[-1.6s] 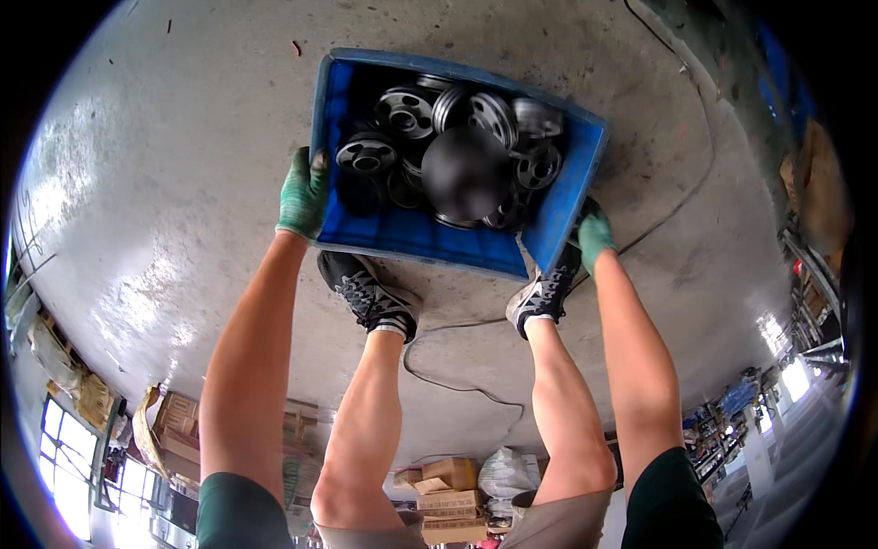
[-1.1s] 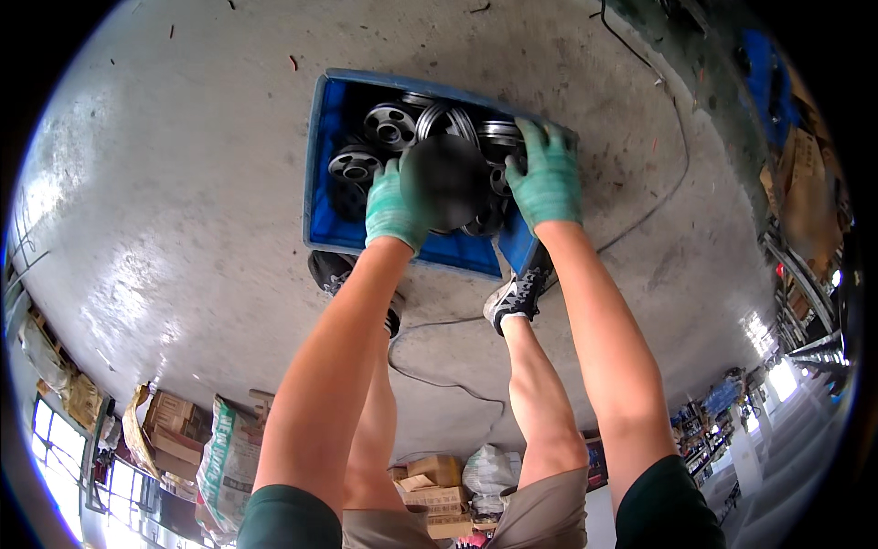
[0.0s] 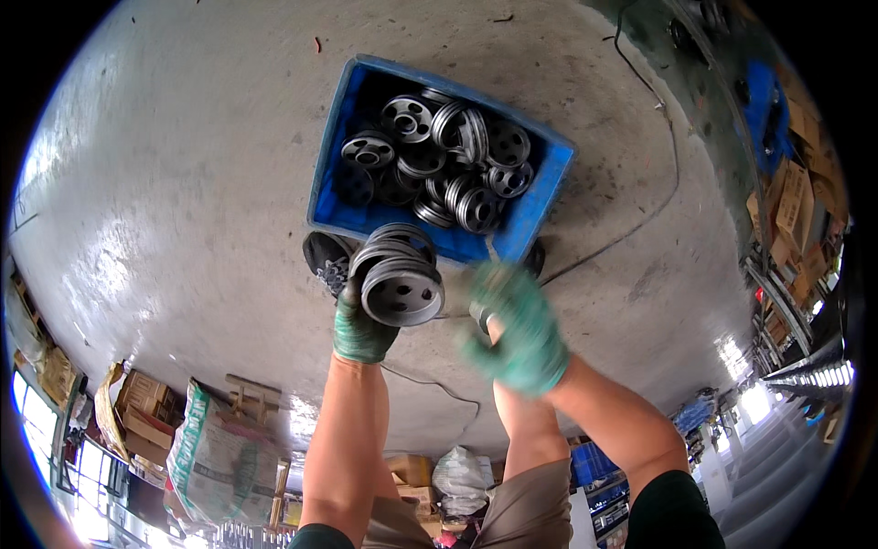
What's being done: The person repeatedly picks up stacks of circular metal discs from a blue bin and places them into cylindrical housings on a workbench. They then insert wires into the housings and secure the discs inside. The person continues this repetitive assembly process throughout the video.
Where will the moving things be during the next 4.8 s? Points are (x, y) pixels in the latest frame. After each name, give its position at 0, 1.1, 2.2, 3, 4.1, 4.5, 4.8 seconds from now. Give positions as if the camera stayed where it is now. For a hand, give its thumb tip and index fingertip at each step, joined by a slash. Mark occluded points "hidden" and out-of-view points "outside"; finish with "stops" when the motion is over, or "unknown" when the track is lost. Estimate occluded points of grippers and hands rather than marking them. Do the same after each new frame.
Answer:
stack of metal discs: (398, 277) (372, 343) (386, 317) (330, 302) (303, 424) outside hidden
small stack of metal discs: hidden (506, 138) (508, 151) (470, 135) (527, 224) (726, 474) hidden
left hand: (345, 282)/(395, 241) (311, 356)/(360, 289) (328, 320)/(383, 279) (271, 315)/(334, 264) (257, 414)/(280, 398) outside/(121, 544) unknown
right hand: (461, 316)/(453, 282) (505, 173)/(508, 149) (506, 168)/(513, 145) (455, 101)/(498, 113) (535, 229)/(565, 188) (725, 496)/(778, 427) unknown

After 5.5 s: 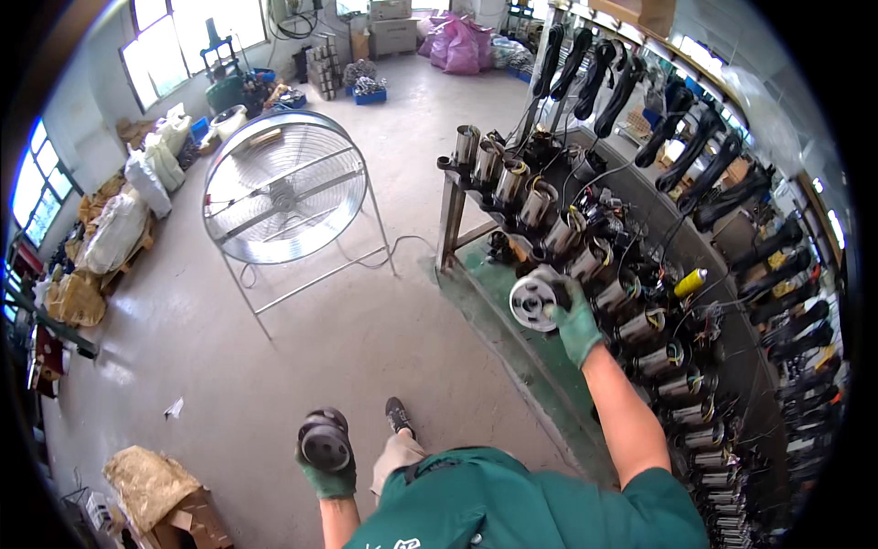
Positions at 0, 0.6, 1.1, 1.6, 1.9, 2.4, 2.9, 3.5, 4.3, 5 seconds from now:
stack of metal discs: (324, 441) (317, 250) (352, 172) (362, 158) (368, 150) (376, 149) (418, 139) (480, 160) (557, 206) (562, 225)
small stack of metal discs: (538, 302) (482, 123) (472, 147) (483, 140) (503, 156) (522, 158) (529, 209) (518, 204) stops
left hand: (297, 433)/(312, 418) (295, 249)/(310, 239) (342, 166)/(352, 167) (347, 149)/(361, 149) (356, 140)/(371, 144) (365, 138)/(379, 142) (411, 125)/(428, 136) (470, 144)/(483, 158) (555, 185)/(561, 200) (573, 218)/(567, 217)
right hand: (545, 311)/(552, 280) (475, 120)/(474, 102) (465, 138)/(461, 129) (473, 130)/(468, 118) (488, 142)/(484, 127) (508, 144)/(500, 127) (507, 201)/(504, 184) (533, 175)/(541, 174) (564, 222)/(577, 218) (595, 273)/(601, 282)

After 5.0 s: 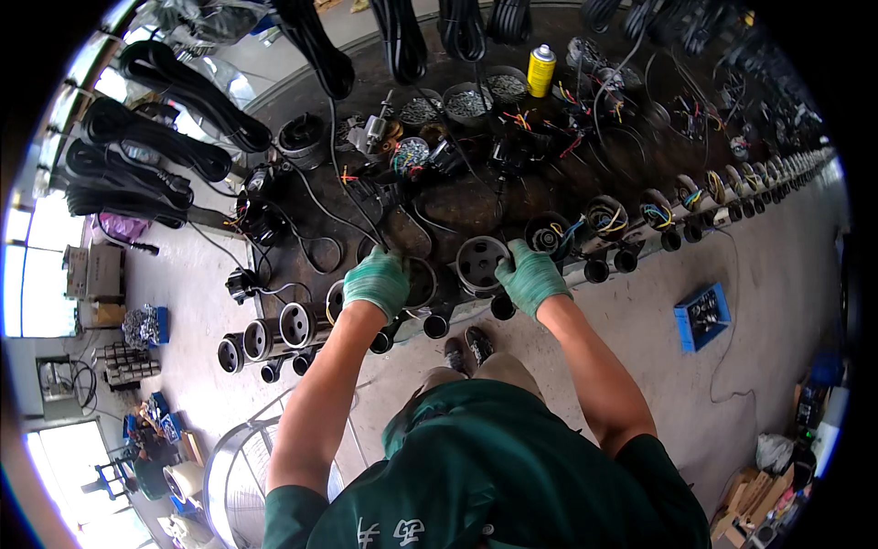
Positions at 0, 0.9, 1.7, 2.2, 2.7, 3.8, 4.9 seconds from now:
stack of metal discs: hidden hidden hidden (684, 312) (688, 319) (706, 332) (704, 317)
left hand: (405, 261)/(397, 260) (601, 322)/(596, 311) (686, 312)/(685, 306) (685, 327)/(682, 316) (686, 329)/(690, 319) (714, 327)/(705, 330) (707, 323)/(695, 317)
right hand: (501, 261)/(511, 250) (625, 448)/(622, 450) (708, 369)/(705, 367) (700, 325)/(697, 321) (691, 314)/(691, 310) (701, 333)/(695, 332) (693, 338)/(690, 324)

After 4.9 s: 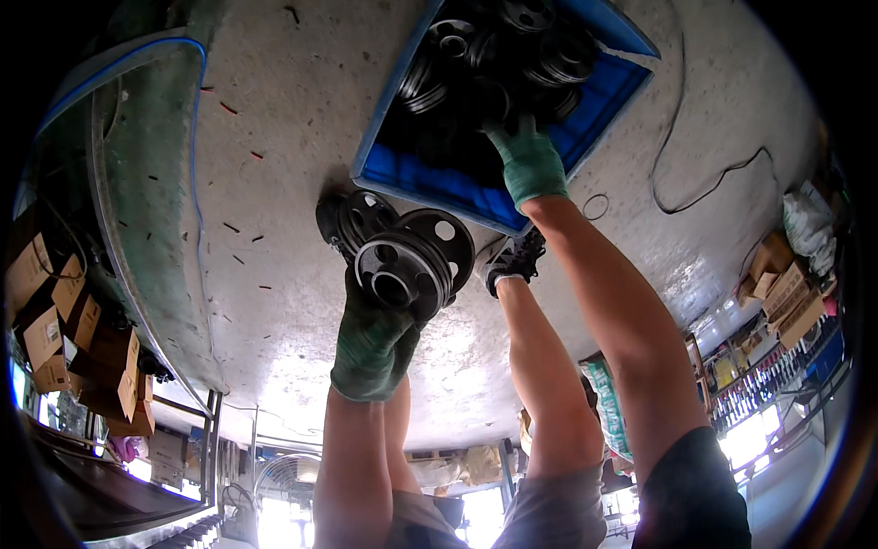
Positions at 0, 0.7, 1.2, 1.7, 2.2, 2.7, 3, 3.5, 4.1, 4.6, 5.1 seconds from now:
stack of metal discs: (405, 258) (419, 250) (347, 413) outside outside outside (284, 543) (257, 540) outside outside outside
small stack of metal discs: (486, 104) (480, 114) (575, 258) outside outside (147, 545) (163, 538) outside outside outside hidden
left hand: (415, 315)/(388, 234) (426, 302)/(401, 225) (361, 462)/(340, 370) outside outside outside outside/(285, 535) (265, 548)/(257, 531) outside/(231, 548) outside outside
right hand: (521, 152)/(486, 119) (505, 160)/(486, 129) (582, 259)/(575, 218) unknown

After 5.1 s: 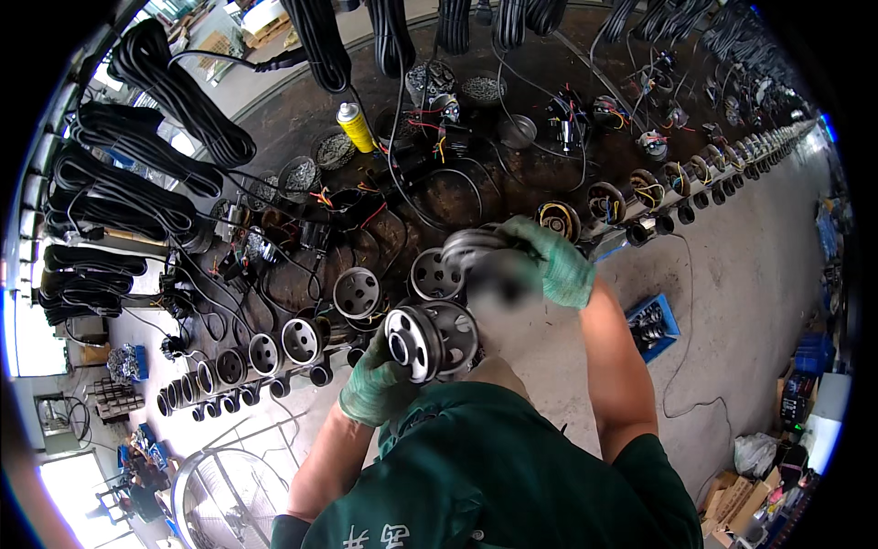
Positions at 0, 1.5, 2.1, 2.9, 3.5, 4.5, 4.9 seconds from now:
stack of metal discs: (429, 342) (536, 230) hidden hidden hidden hidden hidden
stack of metal discs: hidden hidden hidden (659, 330) (657, 332) (651, 352) (651, 357)
left hand: (403, 372)/(420, 309) (533, 254)/(536, 235) (574, 242)/(566, 214) (626, 342)/(626, 334) (615, 353)/(613, 350) (629, 336)/(634, 337) (624, 320)/(622, 328)
right hand: (494, 263)/(490, 243) (610, 209)/(613, 199) (662, 364)/(661, 363) (652, 352)/(647, 352) (656, 338)/(650, 347) (641, 370)/(639, 364) (640, 375)/(635, 371)

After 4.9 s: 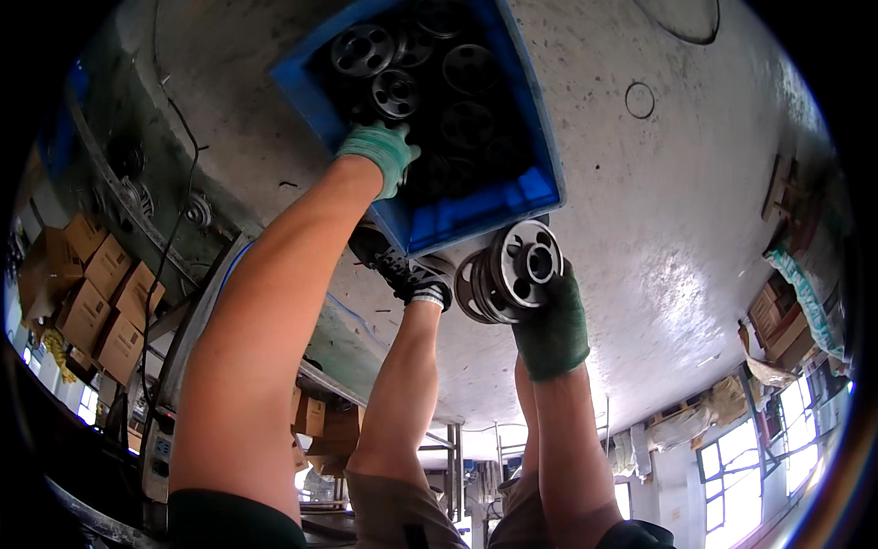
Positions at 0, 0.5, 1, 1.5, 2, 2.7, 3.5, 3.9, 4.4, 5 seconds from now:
stack of metal discs: (510, 273) (529, 266) (522, 265) (571, 394) hidden outside outside outside hidden hidden
small stack of metal discs: (391, 135) (415, 144) (411, 147) (341, 254) outside outside outside stops
left hand: (385, 179)/(413, 155) (397, 191)/(433, 157) (397, 205)/(422, 184) (368, 285)/(339, 242) outside outside outside outside unknown
right hand: (561, 275)/(545, 251) (562, 274)/(554, 246) (556, 272)/(548, 243) (670, 326)/(603, 263) unknown

